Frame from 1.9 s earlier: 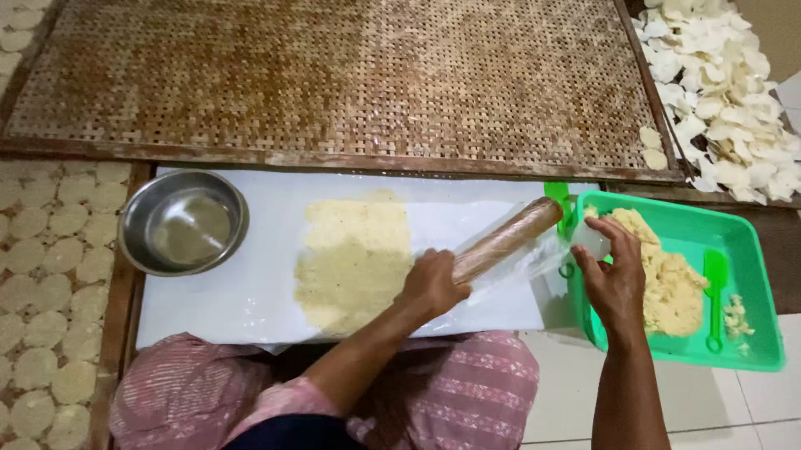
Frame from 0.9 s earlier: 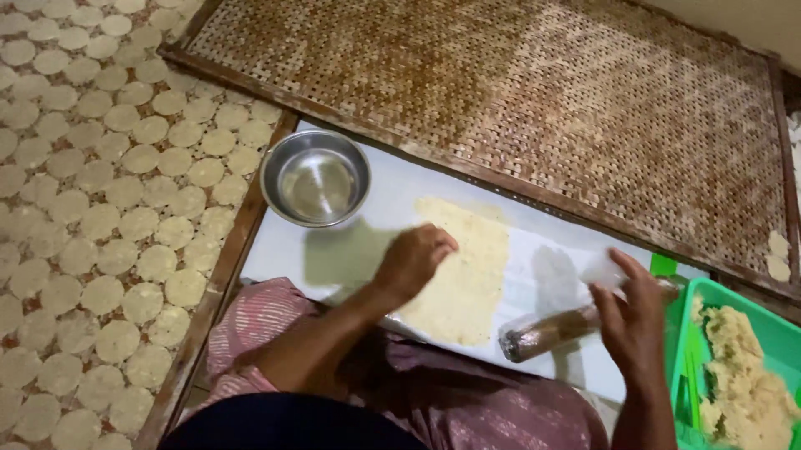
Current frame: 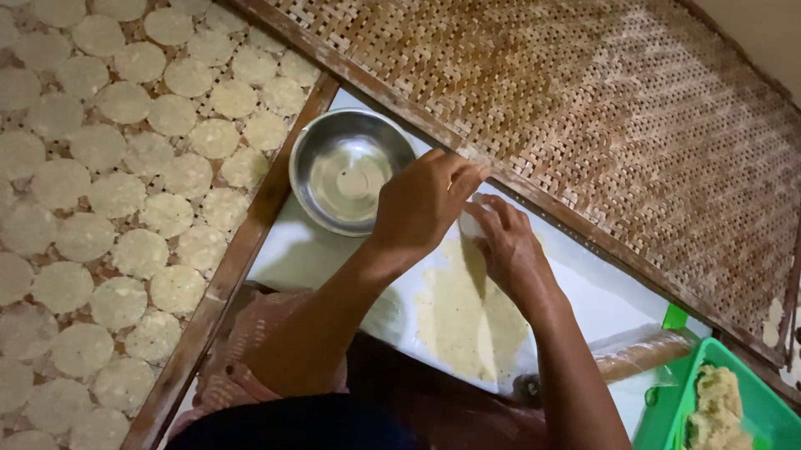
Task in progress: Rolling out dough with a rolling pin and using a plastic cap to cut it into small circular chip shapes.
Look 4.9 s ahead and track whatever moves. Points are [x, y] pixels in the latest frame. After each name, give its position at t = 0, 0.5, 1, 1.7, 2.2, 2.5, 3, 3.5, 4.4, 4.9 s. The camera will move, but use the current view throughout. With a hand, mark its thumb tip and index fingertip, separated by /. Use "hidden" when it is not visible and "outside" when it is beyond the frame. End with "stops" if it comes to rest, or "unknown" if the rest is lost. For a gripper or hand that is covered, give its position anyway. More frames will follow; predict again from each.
translucent plastic cap: [473, 222] [467, 223] [470, 225] [473, 226] [472, 223] [503, 202] [533, 238] [518, 241] [503, 234] [501, 234]
left hand: [484, 172]/[470, 180] [474, 177]/[463, 178] [477, 186]/[465, 182] [473, 193]/[465, 180] [467, 198]/[463, 181] [462, 203]/[462, 188] [454, 198]/[462, 192] [459, 204]/[465, 191] [464, 215]/[468, 198] [462, 215]/[466, 202]
right hand: [477, 244]/[468, 204] [472, 242]/[469, 199] [467, 244]/[472, 197] [472, 246]/[470, 202] [471, 244]/[471, 202] [506, 226]/[508, 183] [529, 256]/[535, 213] [524, 267]/[519, 219] [507, 255]/[516, 213] [502, 257]/[503, 210]

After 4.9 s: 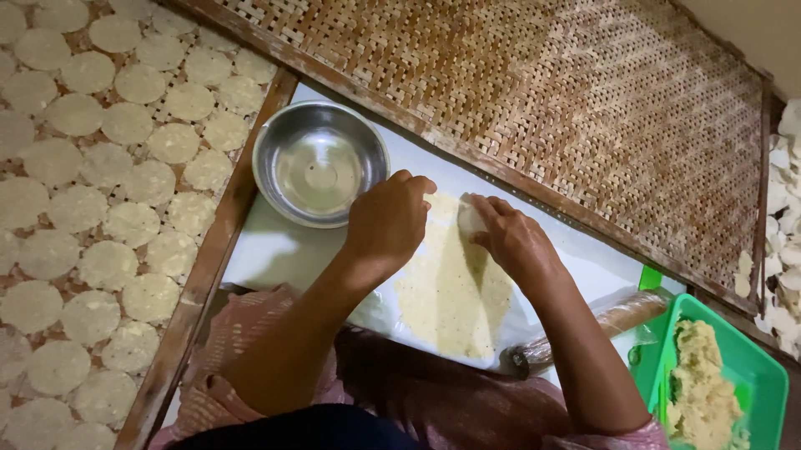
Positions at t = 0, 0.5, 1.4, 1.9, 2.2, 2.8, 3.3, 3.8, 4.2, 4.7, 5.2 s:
translucent plastic cap: [469, 219] [469, 220] [469, 218] [528, 220] [518, 230] [502, 224] [501, 222] [503, 221] [501, 223] [499, 224] [520, 220]
right hand: [472, 241]/[470, 195] [481, 245]/[459, 208] [468, 234]/[465, 194] [525, 233]/[534, 197] [512, 246]/[524, 205] [505, 244]/[502, 202] [501, 241]/[510, 201] [499, 238]/[509, 205] [501, 241]/[503, 203] [502, 246]/[498, 204] [517, 233]/[526, 205]

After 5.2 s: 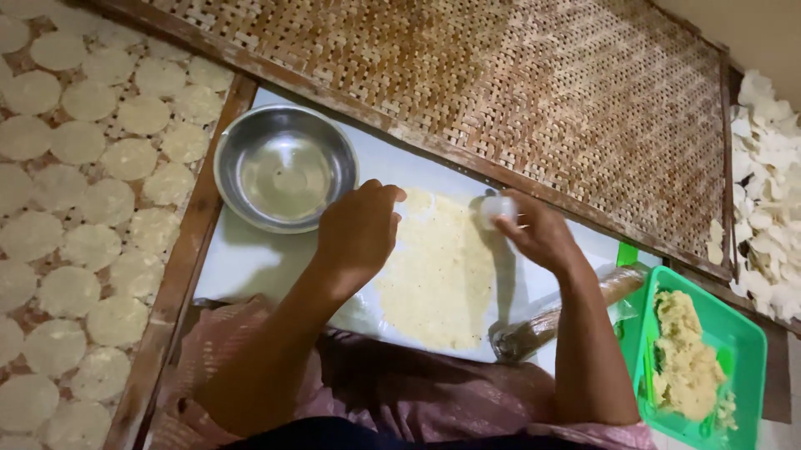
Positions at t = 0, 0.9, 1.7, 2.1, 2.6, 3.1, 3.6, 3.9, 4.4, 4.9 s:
translucent plastic cap: [497, 210] [502, 224] [416, 239] [415, 238] [413, 238] [409, 237] [411, 234] [430, 233] [484, 240] [417, 237]
left hand: [397, 215]/[400, 196] [400, 202]/[390, 206] [402, 210]/[381, 202] [390, 206]/[379, 194] [386, 208]/[381, 194] [376, 208]/[384, 202] [379, 205]/[387, 199] [382, 212]/[386, 206] [385, 215]/[389, 200] [375, 213]/[382, 200]
right hand: [495, 223]/[502, 194] [498, 241]/[506, 198] [423, 262]/[414, 215] [416, 260]/[422, 213] [418, 259]/[417, 214] [414, 258]/[410, 213] [414, 258]/[418, 214] [430, 246]/[437, 210] [481, 255]/[484, 212] [427, 261]/[411, 213]

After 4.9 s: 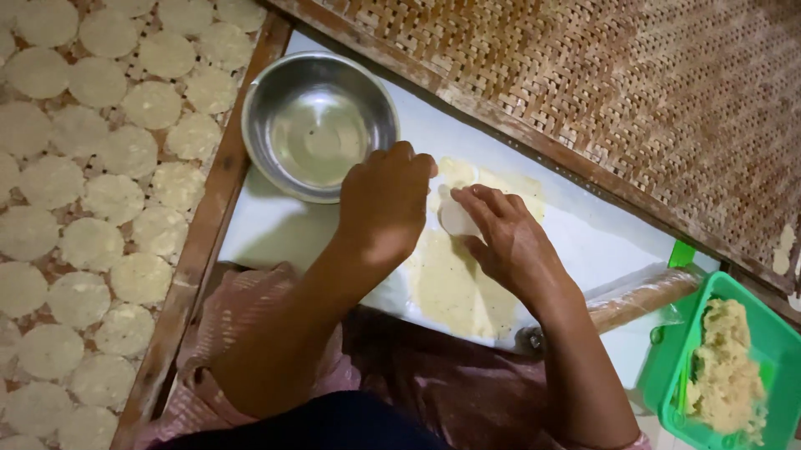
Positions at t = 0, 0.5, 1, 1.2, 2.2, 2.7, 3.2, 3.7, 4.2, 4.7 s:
translucent plastic cap: [459, 216] [450, 216] [451, 214] [452, 212] [497, 228] [489, 223] [485, 225] [484, 226] [484, 227] [573, 239]
left hand: [419, 186]/[428, 172] [417, 189]/[425, 180] [419, 190]/[429, 181] [420, 191]/[425, 184] [422, 195]/[430, 181] [420, 194]/[428, 180] [416, 198]/[427, 183] [415, 199]/[427, 185] [415, 200]/[427, 188] [420, 201]/[418, 206]
right hand: [466, 243]/[456, 190] [455, 240]/[455, 190] [447, 234]/[463, 186] [447, 230]/[470, 189] [497, 251]/[501, 201] [486, 244]/[505, 205] [479, 245]/[501, 211] [478, 244]/[503, 212] [476, 247]/[498, 206] [577, 254]/[592, 216]

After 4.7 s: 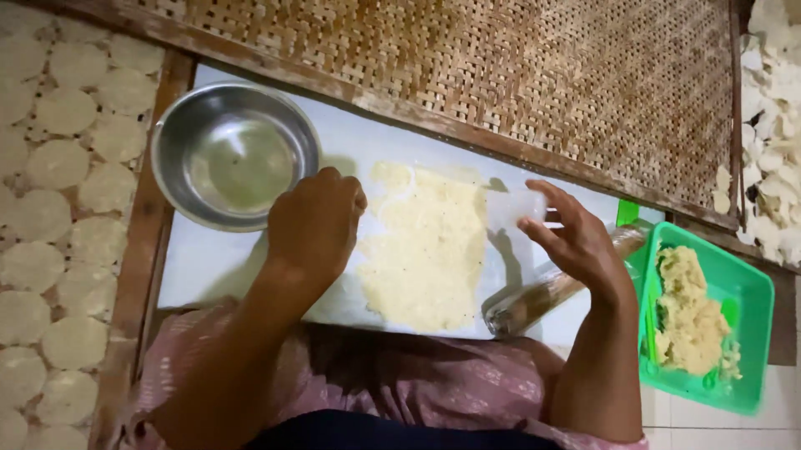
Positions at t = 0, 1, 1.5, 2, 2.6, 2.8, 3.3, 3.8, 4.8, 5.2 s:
translucent plastic cap: [517, 210] [463, 207] [440, 214] [436, 216] [434, 214] [436, 214] [512, 198] [470, 211] stops
left hand: [356, 201]/[356, 206] [346, 211]/[355, 200] [356, 215]/[354, 207] [346, 222]/[355, 208] [351, 226]/[357, 216] [351, 225]/[359, 215] [356, 217]/[358, 206] [351, 218]/[355, 208] [351, 226]/[363, 208] [357, 219]/[367, 205]
right hand: [523, 224]/[532, 184] [469, 233]/[460, 182] [451, 242]/[436, 189] [441, 240]/[441, 194] [440, 235]/[440, 189] [437, 235]/[441, 188] [510, 217]/[524, 171] [477, 235]/[472, 186] [473, 235]/[473, 190] [469, 232]/[471, 188]

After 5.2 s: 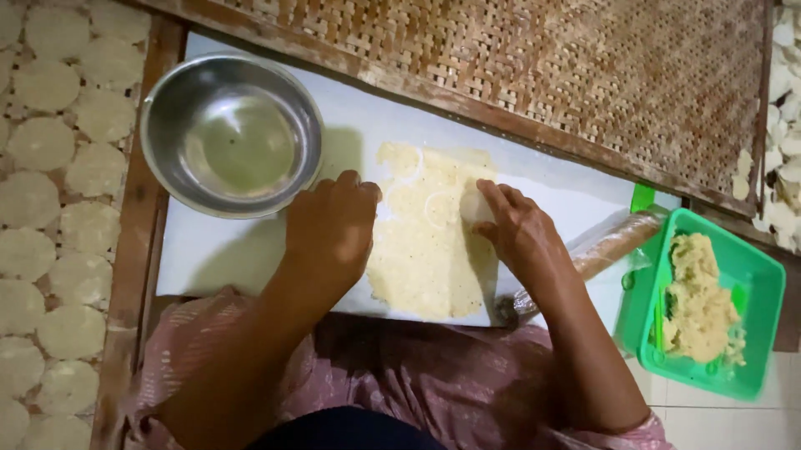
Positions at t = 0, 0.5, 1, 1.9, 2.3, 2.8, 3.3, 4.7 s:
translucent plastic cap: [476, 206] [475, 211] [547, 200] [396, 248] [461, 228] [399, 246] [392, 249] [392, 243]
left hand: [363, 213]/[374, 198] [360, 220]/[368, 215] [363, 211]/[366, 209] [371, 211]/[350, 190] [343, 198]/[349, 183] [367, 209]/[347, 193] [342, 202]/[347, 192] [346, 203]/[352, 193]
right hand: [478, 228]/[482, 183] [480, 232]/[481, 186] [561, 215]/[580, 180] [406, 273]/[394, 219] [459, 253]/[466, 199] [410, 275]/[398, 218] [405, 274]/[394, 220] [387, 268]/[406, 209]

